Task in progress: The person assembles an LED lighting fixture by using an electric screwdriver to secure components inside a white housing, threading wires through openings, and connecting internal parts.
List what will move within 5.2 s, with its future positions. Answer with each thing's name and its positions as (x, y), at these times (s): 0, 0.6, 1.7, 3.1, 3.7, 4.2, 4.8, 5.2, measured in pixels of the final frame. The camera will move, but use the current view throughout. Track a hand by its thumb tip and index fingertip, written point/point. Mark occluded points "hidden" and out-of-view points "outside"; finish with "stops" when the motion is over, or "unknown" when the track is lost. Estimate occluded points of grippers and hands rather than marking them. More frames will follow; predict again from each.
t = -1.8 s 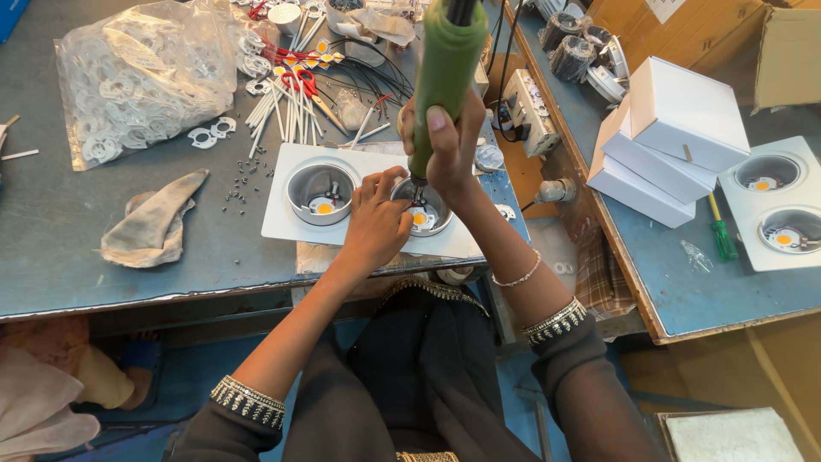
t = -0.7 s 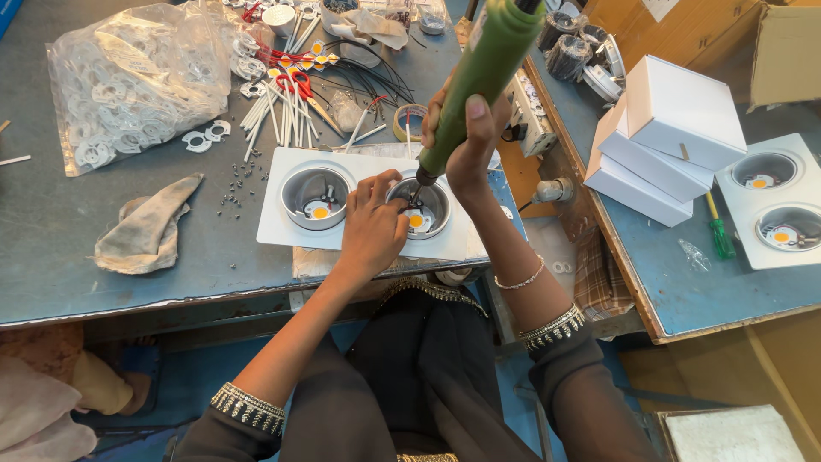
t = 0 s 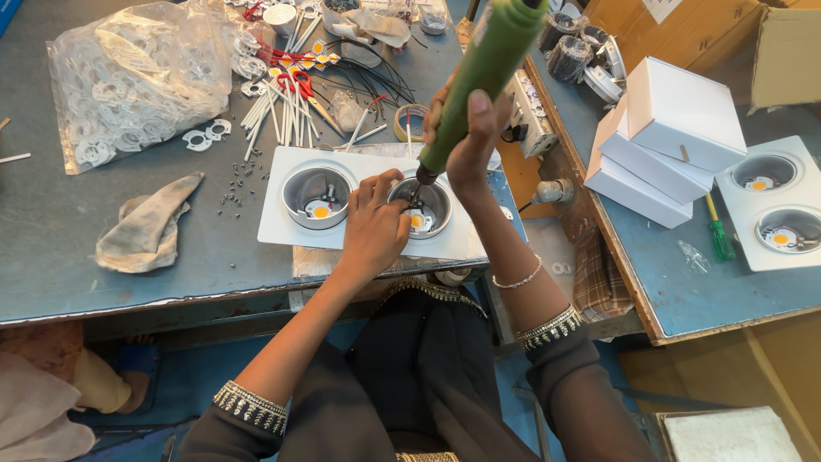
green electric screwdriver: (473, 85) (452, 82) (485, 76) (479, 77) (492, 78) (469, 76) (445, 77) (439, 77)
left hand: (405, 219)/(406, 210) (404, 220)/(404, 212) (409, 212)/(407, 215) (401, 150)/(393, 166) stops
right hand: (479, 95)/(449, 88) (449, 91)/(430, 88) (493, 77)/(463, 84) (436, 79)/(448, 90) (458, 72)/(465, 79) (439, 68)/(445, 78) (405, 91)/(419, 88) (402, 88)/(416, 90)

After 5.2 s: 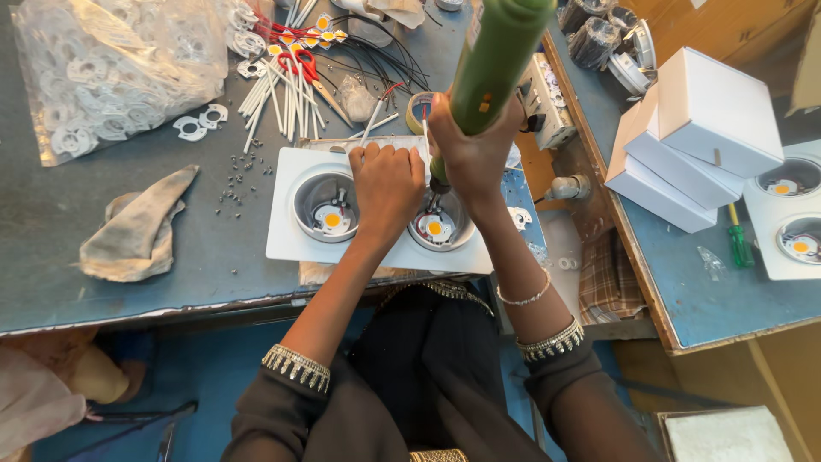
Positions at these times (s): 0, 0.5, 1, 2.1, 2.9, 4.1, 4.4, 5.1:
green electric screwdriver: (482, 85) (557, 86) (551, 85) (529, 86) (531, 85) (549, 74) (530, 64) (668, 145)
left hand: (416, 152)/(405, 168) (417, 148)/(405, 167) (418, 148)/(405, 166) (418, 147)/(406, 167) (417, 148)/(405, 164) (420, 151)/(408, 165) (423, 141)/(413, 155) (408, 269)/(412, 273)
right hand: (437, 94)/(453, 98) (569, 108)/(546, 67) (581, 97)/(534, 79) (560, 101)/(505, 87) (548, 94)/(507, 90) (553, 92)/(497, 85) (543, 71)/(492, 70) (767, 154)/(656, 151)

